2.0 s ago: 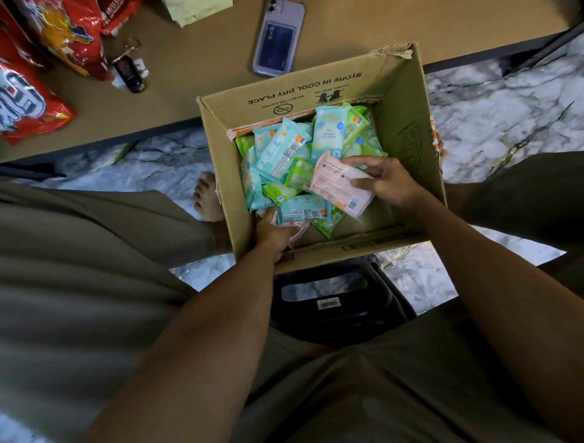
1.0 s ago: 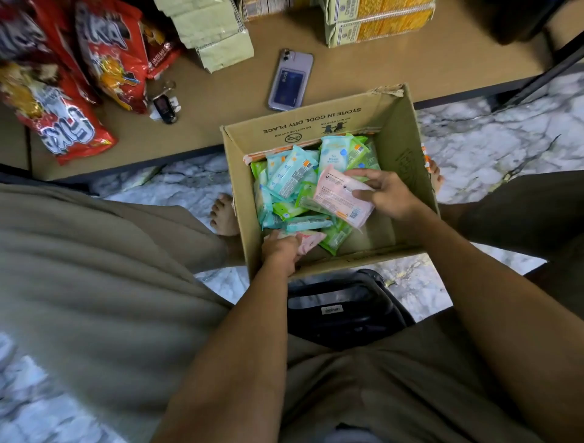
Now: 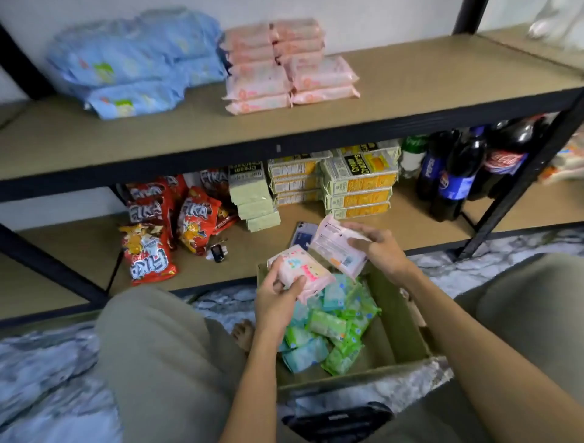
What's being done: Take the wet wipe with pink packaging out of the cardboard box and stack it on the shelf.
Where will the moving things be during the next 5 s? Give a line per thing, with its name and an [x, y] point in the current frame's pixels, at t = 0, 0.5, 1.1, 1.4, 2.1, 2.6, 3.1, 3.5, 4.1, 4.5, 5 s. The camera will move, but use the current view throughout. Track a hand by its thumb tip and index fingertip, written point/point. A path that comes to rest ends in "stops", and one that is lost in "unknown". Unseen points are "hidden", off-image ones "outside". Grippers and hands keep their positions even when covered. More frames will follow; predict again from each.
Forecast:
pink wet wipe pack: [301, 271] [282, 165] [267, 56] [263, 61] [266, 65] [264, 59] [260, 59] stops
pink wet wipe pack: [339, 246] [337, 150] [320, 50] [321, 47] [322, 49] [324, 51] [324, 48] [316, 50] [305, 26] [323, 45] [320, 55]
left hand: [304, 280]/[282, 259] [282, 175]/[257, 137] [259, 52]/[246, 27] [250, 52]/[244, 40] [267, 58]/[258, 52] [272, 70]/[251, 44] [250, 77]/[243, 60] [246, 70]/[245, 53] [255, 72]/[247, 53] [253, 67]/[246, 55] [253, 74]/[246, 53]
right hand: [351, 244]/[342, 229] [355, 141]/[345, 123] [336, 35]/[329, 25] [330, 33]/[330, 22] [322, 45]/[325, 37] [324, 50]/[325, 44] [325, 44]/[327, 39] [304, 59]/[320, 36] [302, 17]/[317, 35] [343, 20]/[332, 37] [312, 52]/[315, 41]

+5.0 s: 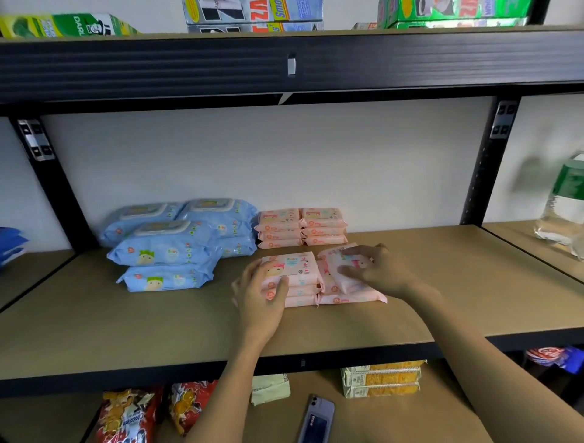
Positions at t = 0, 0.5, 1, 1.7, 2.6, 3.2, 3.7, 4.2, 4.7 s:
pink wet wipe pack: [289, 269] [290, 269] [290, 268] [290, 267] [287, 268] [288, 265] [285, 243] [284, 234] [284, 234]
pink wet wipe pack: [348, 268] [349, 268] [346, 266] [343, 266] [344, 266] [341, 263] [330, 240] [326, 232] [326, 233]
stack of pink wet wipe packs: [294, 295] [294, 295] [294, 295] [297, 293] [298, 293] [291, 290] [289, 265] [288, 256] [288, 256]
stack of pink wet wipe packs: [349, 294] [349, 294] [349, 294] [344, 294] [342, 295] [342, 289] [330, 259] [325, 251] [326, 252]
left hand: [283, 279]/[279, 261] [282, 279]/[279, 261] [280, 279]/[279, 262] [313, 286]/[309, 248] [313, 295]/[308, 250] [285, 294]/[287, 258] [281, 268]/[283, 236] [284, 252]/[280, 226] [282, 248]/[282, 226]
right hand: [341, 267]/[343, 253] [351, 256]/[346, 251] [350, 262]/[355, 250] [332, 285]/[331, 247] [329, 297]/[326, 256] [349, 290]/[339, 258] [338, 262]/[329, 234] [336, 249]/[334, 222] [341, 256]/[339, 222]

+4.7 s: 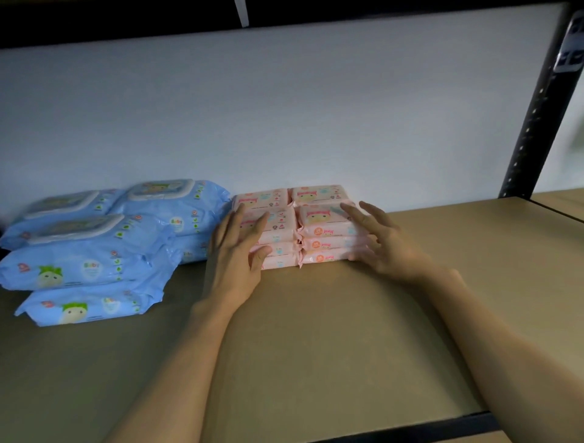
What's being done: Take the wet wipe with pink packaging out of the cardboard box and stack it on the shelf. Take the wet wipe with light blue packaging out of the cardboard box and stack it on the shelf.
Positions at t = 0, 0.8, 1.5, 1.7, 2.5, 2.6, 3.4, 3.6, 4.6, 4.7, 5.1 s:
stack of pink wet wipe packs: [276, 255] [275, 254] [264, 257] stops
left hand: [265, 246]/[262, 214] [277, 257]/[279, 217] [271, 272]/[275, 247] [275, 302]/[279, 275] outside outside outside outside outside outside outside
right hand: [350, 252]/[345, 205] [324, 251]/[306, 222] [341, 261]/[335, 218] [355, 288]/[349, 245] outside outside outside outside outside outside outside

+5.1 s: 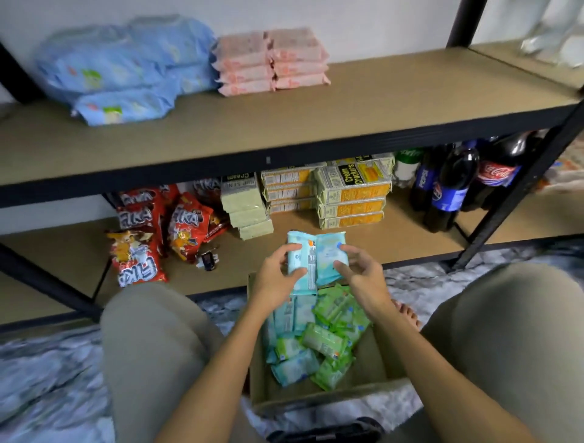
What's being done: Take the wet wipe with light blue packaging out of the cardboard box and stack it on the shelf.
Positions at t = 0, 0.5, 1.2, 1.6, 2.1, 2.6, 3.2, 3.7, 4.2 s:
light blue wet wipe pack: [302, 262] [297, 173] [285, 125] [283, 118] [289, 114] [277, 108] [282, 115] [282, 113] [278, 106]
light blue wet wipe pack: [330, 258] [336, 172] [322, 113] [321, 110] [322, 110] [321, 111] [318, 110] [313, 106] [315, 104]
left hand: [306, 270]/[303, 249] [299, 181]/[294, 150] [281, 117]/[283, 107] [278, 109]/[285, 103] [299, 107]/[289, 100] [271, 84]/[274, 81] [280, 112]/[277, 103] [280, 108]/[276, 102] [279, 132]/[270, 103]
right hand: [335, 262]/[339, 250] [346, 182]/[347, 164] [326, 109]/[331, 100] [320, 108]/[324, 97] [320, 109]/[327, 98] [319, 109]/[327, 99] [319, 111]/[323, 100] [316, 109]/[320, 100] [331, 137]/[339, 114]

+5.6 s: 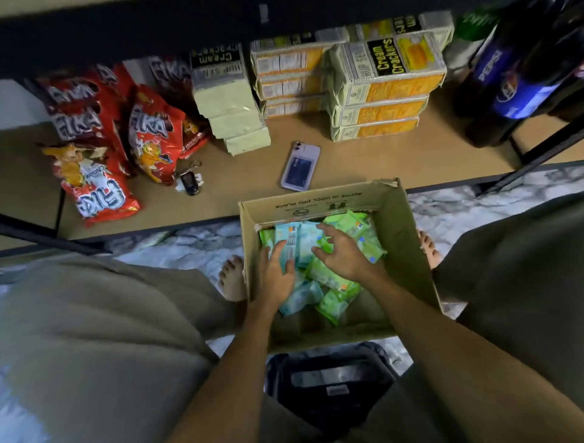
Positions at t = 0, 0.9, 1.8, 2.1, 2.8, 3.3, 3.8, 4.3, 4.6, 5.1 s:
light blue wet wipe pack: hidden [275, 250] [283, 251] [289, 252] [304, 236] [315, 165] outside outside outside outside
light blue wet wipe pack: [311, 241] [312, 243] [310, 245] [312, 244] [335, 221] [365, 151] outside outside outside outside
left hand: [292, 260]/[287, 242] [286, 268]/[281, 249] [291, 265]/[280, 247] [295, 260]/[283, 243] [307, 241]/[299, 220] [317, 180]/[308, 137] outside outside outside outside
right hand: [313, 248]/[318, 226] [315, 252]/[318, 232] [311, 253]/[310, 230] [313, 251]/[312, 230] [339, 226]/[338, 206] [382, 160]/[386, 127] outside outside outside outside

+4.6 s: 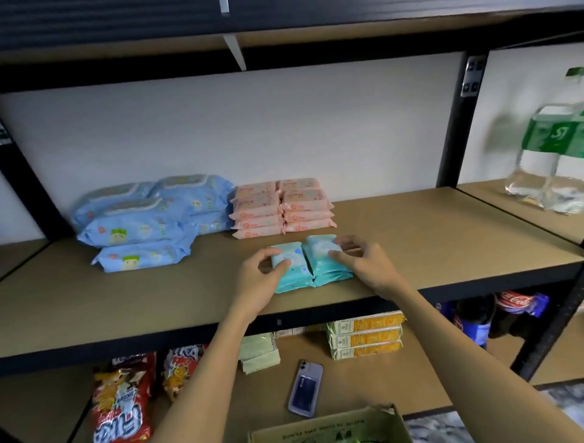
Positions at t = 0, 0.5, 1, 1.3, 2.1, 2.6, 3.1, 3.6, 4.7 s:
left hand: [286, 259]/[283, 250] [289, 258]/[285, 249] [287, 257]/[284, 246] [279, 270]/[270, 252] [302, 423]/[296, 395] outside outside outside outside
right hand: [331, 251]/[333, 243] [325, 260]/[326, 244] [331, 250]/[333, 237] [342, 265]/[356, 242] [336, 416]/[344, 378] outside/[331, 440] outside outside outside

